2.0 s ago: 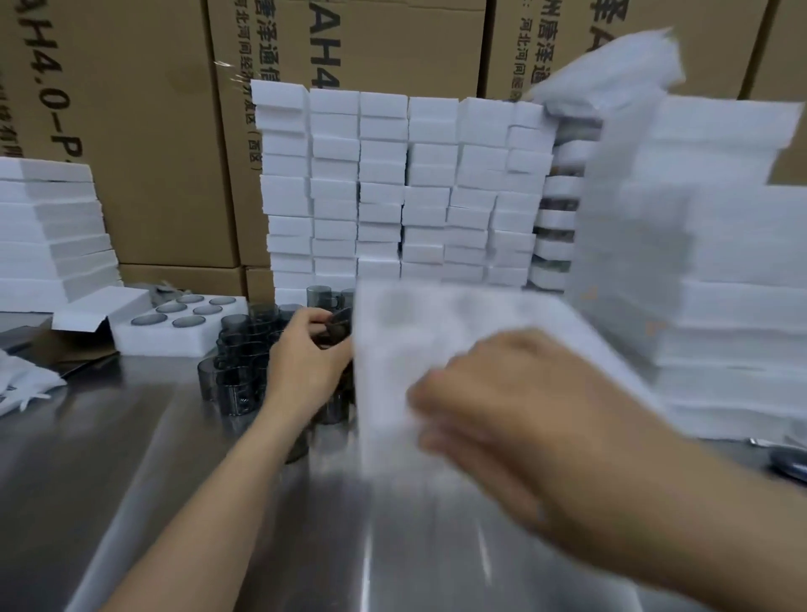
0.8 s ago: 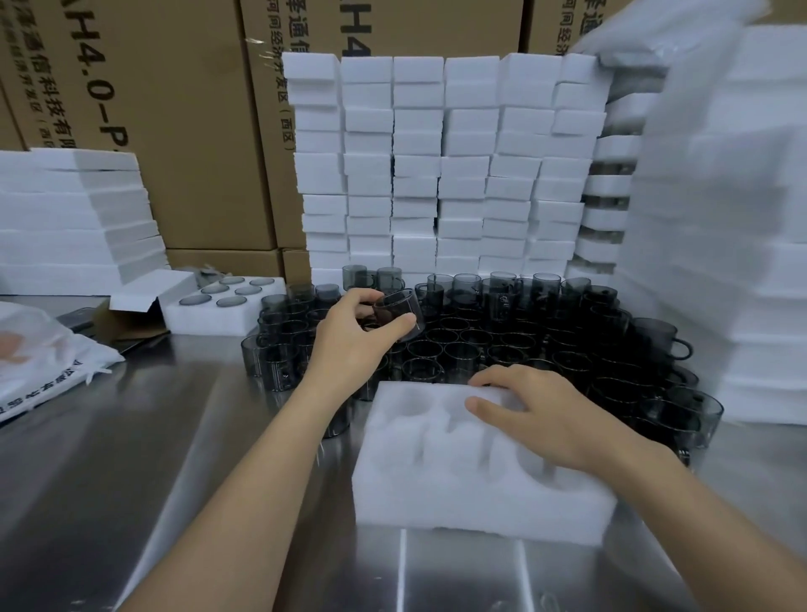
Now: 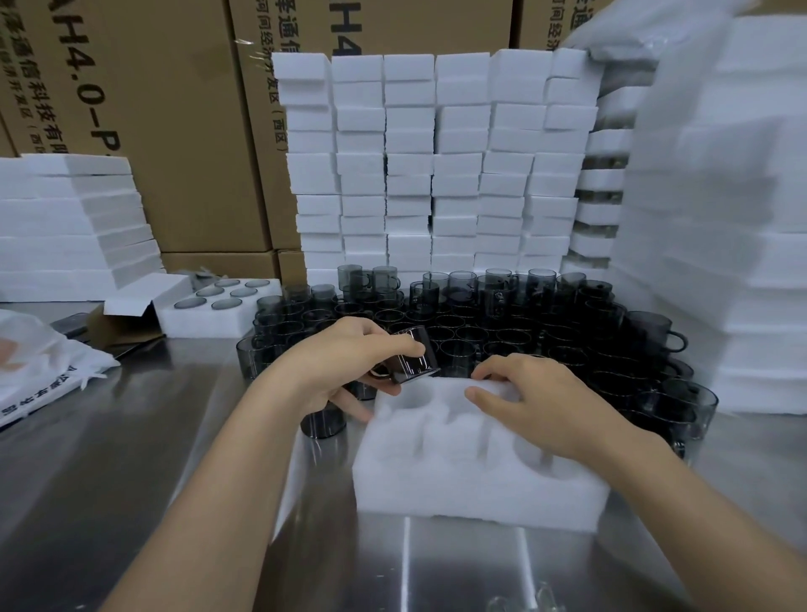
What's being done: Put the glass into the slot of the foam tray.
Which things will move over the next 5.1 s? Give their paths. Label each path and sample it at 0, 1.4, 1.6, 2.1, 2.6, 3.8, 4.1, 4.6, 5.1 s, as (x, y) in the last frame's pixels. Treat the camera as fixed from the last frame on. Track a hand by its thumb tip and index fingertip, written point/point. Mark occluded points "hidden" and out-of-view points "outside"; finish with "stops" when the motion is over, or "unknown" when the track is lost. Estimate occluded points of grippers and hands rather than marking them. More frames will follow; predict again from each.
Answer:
small smoky glass cup with handle: (410, 355) (441, 325) (463, 322) (479, 320) (474, 315) (504, 298) (504, 276) (470, 310) (487, 312)
left hand: (427, 349)/(400, 353) (455, 331)/(429, 301) (475, 354)/(457, 303) (486, 349)/(471, 292) (459, 286)/(466, 307) (459, 311)/(470, 281) (484, 334)/(469, 251) (456, 329)/(470, 277) (491, 346)/(481, 279)
right hand: (469, 387)/(472, 382) (486, 332)/(474, 315) (479, 337)/(479, 287) (479, 344)/(493, 281) (484, 344)/(492, 289) (503, 309)/(509, 296) (545, 278)/(477, 284) (494, 317)/(493, 294) (506, 306)/(462, 316)

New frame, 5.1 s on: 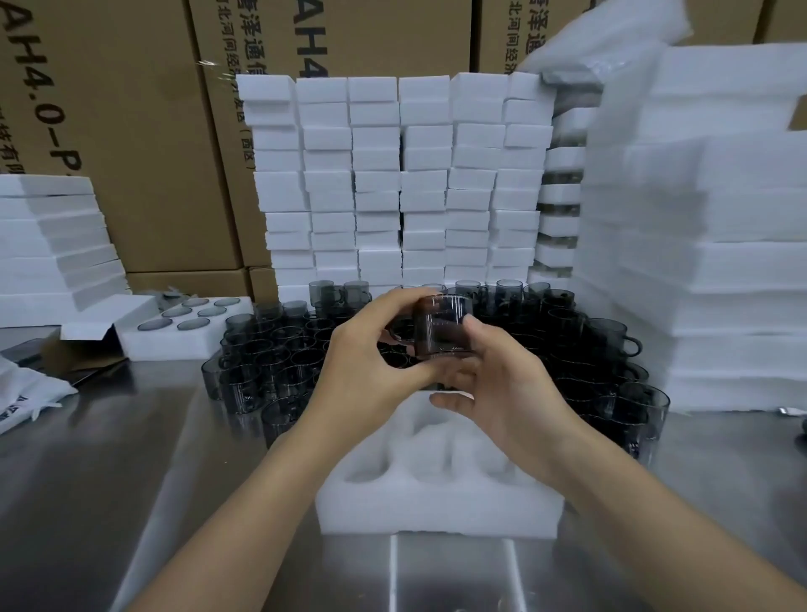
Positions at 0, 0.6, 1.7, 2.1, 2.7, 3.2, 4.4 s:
small smoky glass cup with handle: (444, 326) (497, 372) (489, 396) (488, 401) (487, 407) stops
left hand: (449, 358)/(437, 294) (435, 399)/(457, 354) (426, 404)/(447, 386) (430, 405)/(448, 388) (429, 404)/(449, 389) (428, 402)/(447, 386) (406, 377)/(421, 374)
right hand: (460, 319)/(421, 330) (479, 371)/(473, 343) (480, 404)/(461, 381) (474, 393)/(466, 381) (467, 412)/(473, 392) (537, 320)/(538, 334) (511, 375)/(494, 367)

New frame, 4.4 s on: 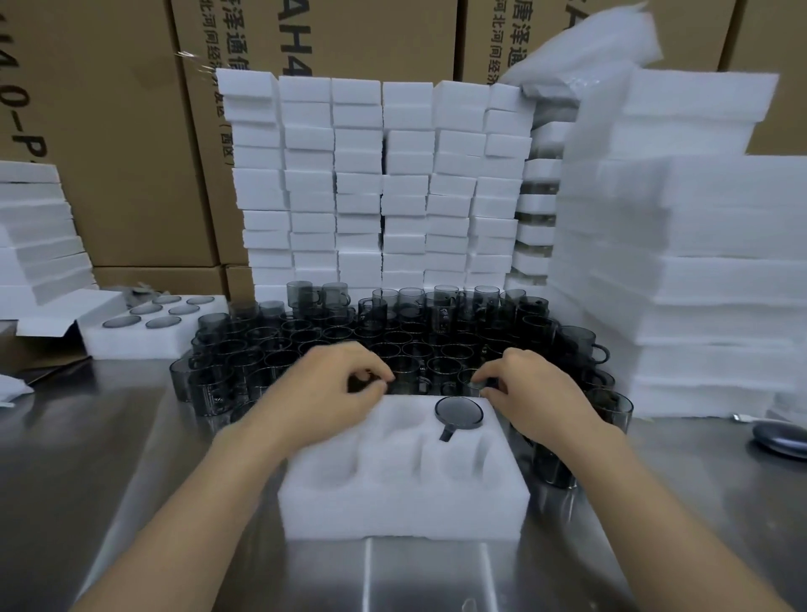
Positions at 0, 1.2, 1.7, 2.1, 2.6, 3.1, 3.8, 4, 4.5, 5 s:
small smoky glass cup with handle: (362, 381) (411, 345) (415, 331) (414, 334) (426, 337) (427, 339) (431, 337) (428, 338) (437, 348) (429, 353)
left hand: (380, 381)/(395, 378) (386, 326)/(403, 343) (390, 312)/(422, 335) (394, 316)/(414, 323) (418, 347)/(421, 319) (418, 352)/(422, 320) (428, 365)/(423, 313) (407, 335)/(433, 331) (413, 342)/(417, 325) (411, 331)/(430, 327)
right hand: (484, 380)/(468, 372) (425, 361)/(431, 308) (414, 359)/(416, 318) (427, 352)/(429, 315) (438, 363)/(444, 305) (435, 363)/(441, 308) (436, 362)/(443, 308) (421, 369)/(433, 307) (421, 370)/(437, 303) (415, 380)/(437, 303)

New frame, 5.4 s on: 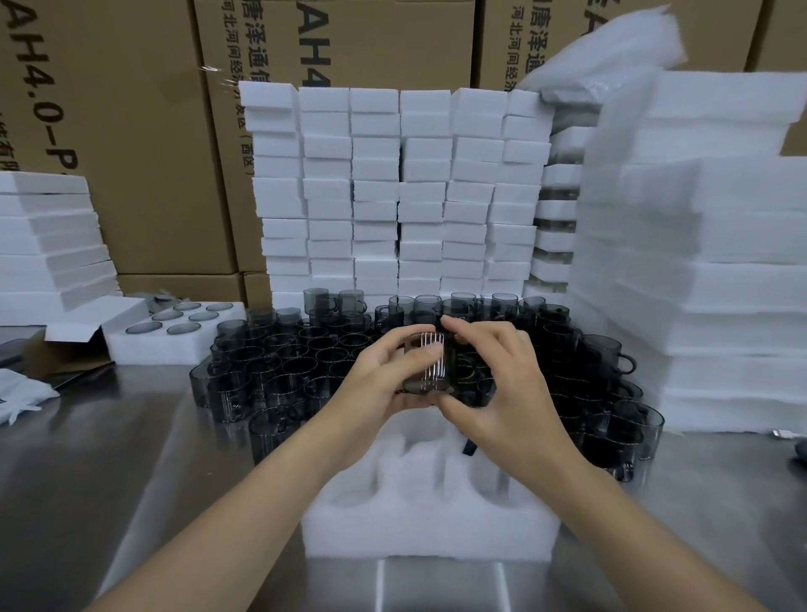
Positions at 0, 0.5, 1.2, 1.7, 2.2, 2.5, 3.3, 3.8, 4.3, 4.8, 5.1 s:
small smoky glass cup with handle: (430, 362) (433, 359) (438, 376) (419, 407) (422, 411) (423, 420) stops
small smoky glass cup with handle: hidden hidden hidden hidden hidden hidden hidden hidden hidden (422, 315) (434, 332)
left hand: (436, 345)/(444, 330) (423, 349)/(430, 331) (442, 370)/(442, 337) (434, 425)/(431, 383) (441, 439)/(430, 393) (417, 382)/(433, 391) (378, 356)/(398, 354) (388, 327)/(363, 315) (381, 322)/(375, 329) (388, 316)/(401, 326) (395, 330)/(410, 335)
right hand: (442, 393)/(446, 320) (437, 387)/(447, 329) (438, 403)/(432, 335) (455, 392)/(430, 381) (455, 396)/(429, 395) (440, 405)/(429, 398) (436, 414)/(439, 418) (435, 410)/(439, 414) (436, 411)/(437, 410) (458, 326)/(439, 333) (462, 325)/(454, 319)

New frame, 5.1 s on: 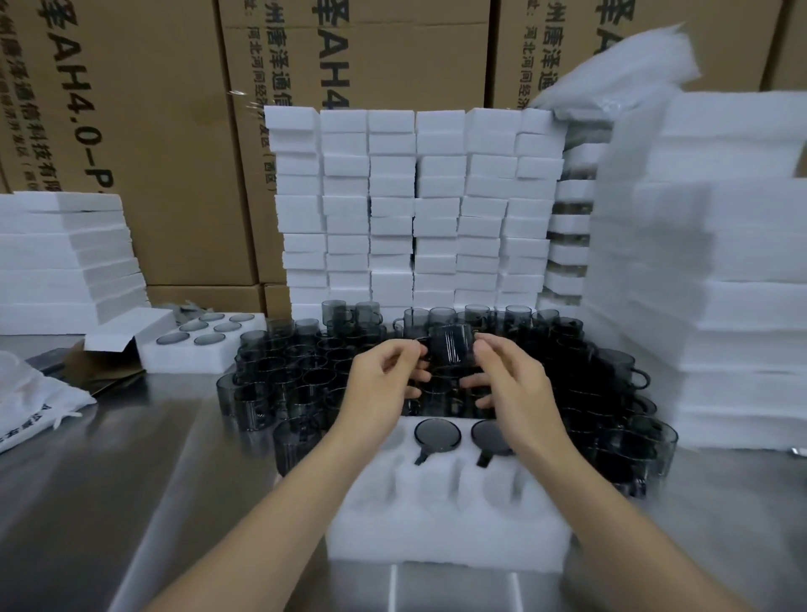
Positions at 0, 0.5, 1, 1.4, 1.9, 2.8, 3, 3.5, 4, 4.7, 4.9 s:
small smoky glass cup with handle: (450, 347) (454, 342) (467, 346) (461, 332) (454, 324) (455, 331) (453, 329) (462, 339) (444, 324) stops
left hand: (412, 344)/(427, 350) (416, 340)/(428, 345) (453, 373)/(442, 365) (452, 360)/(435, 363) (450, 353)/(432, 361) (443, 352)/(432, 351) (443, 351)/(433, 350) (443, 357)/(430, 362) (425, 343)/(418, 347) (416, 335)/(404, 344) (416, 334)/(404, 343)
right hand: (477, 341)/(469, 335) (464, 355)/(471, 324) (470, 375)/(475, 311) (461, 359)/(479, 306) (462, 362)/(467, 317) (464, 359)/(486, 351) (464, 358)/(468, 332) (463, 370)/(460, 357) (470, 356)/(480, 331) (469, 329)/(435, 329) (470, 327)/(439, 331)

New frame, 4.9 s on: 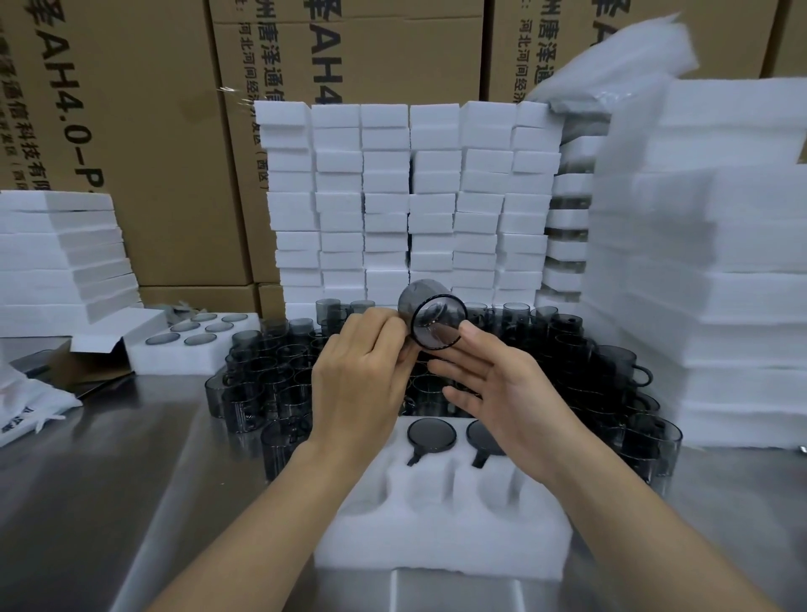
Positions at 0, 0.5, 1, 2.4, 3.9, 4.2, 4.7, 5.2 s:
small smoky glass cup with handle: (432, 315) (411, 302) (434, 354) (431, 364) (456, 351) (443, 348) stops
left hand: (406, 330)/(395, 339) (420, 329)/(391, 359) (434, 351)/(432, 374) (417, 353)/(405, 365) (415, 324)/(435, 363) (422, 324)/(431, 335) (425, 325)/(426, 324) (425, 318)/(450, 333)
right hand: (462, 321)/(430, 326) (457, 335)/(455, 348) (449, 345)/(438, 334) (441, 344)/(442, 377) (472, 318)/(467, 361) (459, 331)/(456, 318) (450, 347)/(464, 307) (440, 347)/(455, 311)

